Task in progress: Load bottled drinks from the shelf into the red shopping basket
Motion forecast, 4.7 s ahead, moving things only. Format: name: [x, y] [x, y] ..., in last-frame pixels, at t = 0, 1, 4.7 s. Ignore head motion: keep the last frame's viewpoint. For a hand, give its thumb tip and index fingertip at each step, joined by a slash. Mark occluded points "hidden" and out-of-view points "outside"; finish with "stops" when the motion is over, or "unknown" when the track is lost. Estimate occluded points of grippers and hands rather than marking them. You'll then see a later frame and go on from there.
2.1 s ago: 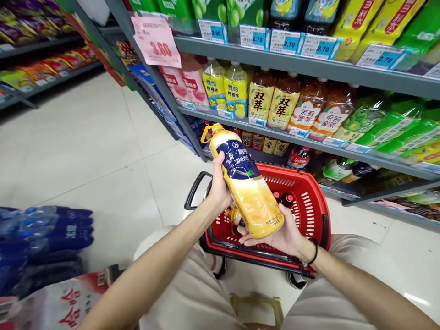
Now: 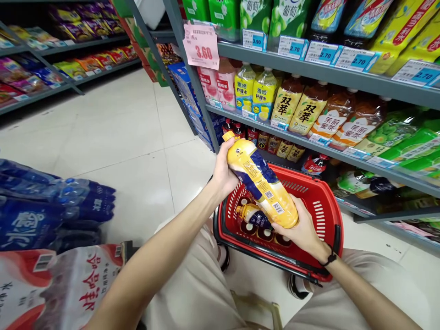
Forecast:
large yellow milk tea bottle with navy label: [261, 183] [266, 192] [280, 200]
left hand: [234, 136]/[244, 142] [235, 134]/[246, 142] [264, 191]/[259, 188]
right hand: [272, 224]/[284, 194] [295, 207]/[277, 209] [294, 208]/[301, 203]

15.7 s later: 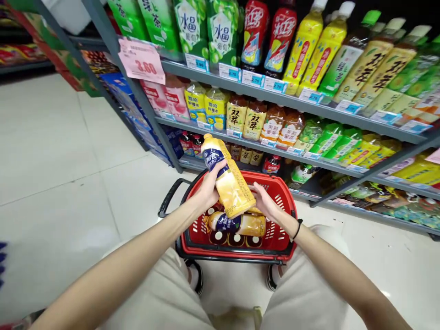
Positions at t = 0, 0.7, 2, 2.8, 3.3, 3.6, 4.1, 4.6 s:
large yellow milk tea bottle with navy label: [227, 177] [230, 199] [230, 201] [240, 197] [236, 201] [237, 191] [228, 183] [229, 185]
left hand: [231, 160]/[230, 164] [227, 173]/[229, 169] [220, 165]/[226, 170] [213, 162]/[220, 167] [214, 165]/[221, 172] [214, 163]/[217, 168] [198, 154]/[208, 157] [199, 158]/[207, 161]
right hand: [251, 180]/[243, 186] [244, 196]/[233, 206] [243, 201]/[231, 205] [255, 193]/[231, 222] [257, 196]/[231, 215] [265, 186]/[234, 201] [262, 188]/[245, 192] [262, 186]/[248, 191]

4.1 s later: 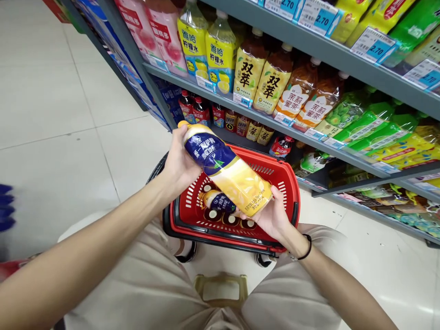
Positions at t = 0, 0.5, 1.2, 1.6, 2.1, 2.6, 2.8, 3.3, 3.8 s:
large yellow milk tea bottle with navy label: [226, 170] [227, 172] [225, 173] [221, 174] [213, 173] [212, 176] [212, 181] [214, 188] [216, 181]
left hand: [190, 124]/[204, 130] [191, 130]/[203, 135] [183, 124]/[201, 132] [180, 122]/[201, 133] [171, 124]/[195, 131] [176, 124]/[196, 131] [177, 126]/[203, 140] [187, 129]/[219, 140] [194, 131]/[224, 139]
right hand: [270, 184]/[247, 182] [271, 182]/[250, 182] [266, 193]/[250, 184] [243, 222]/[252, 181] [234, 225]/[245, 188] [225, 226]/[247, 178] [223, 225]/[241, 183] [223, 229]/[234, 198] [241, 209]/[250, 184]

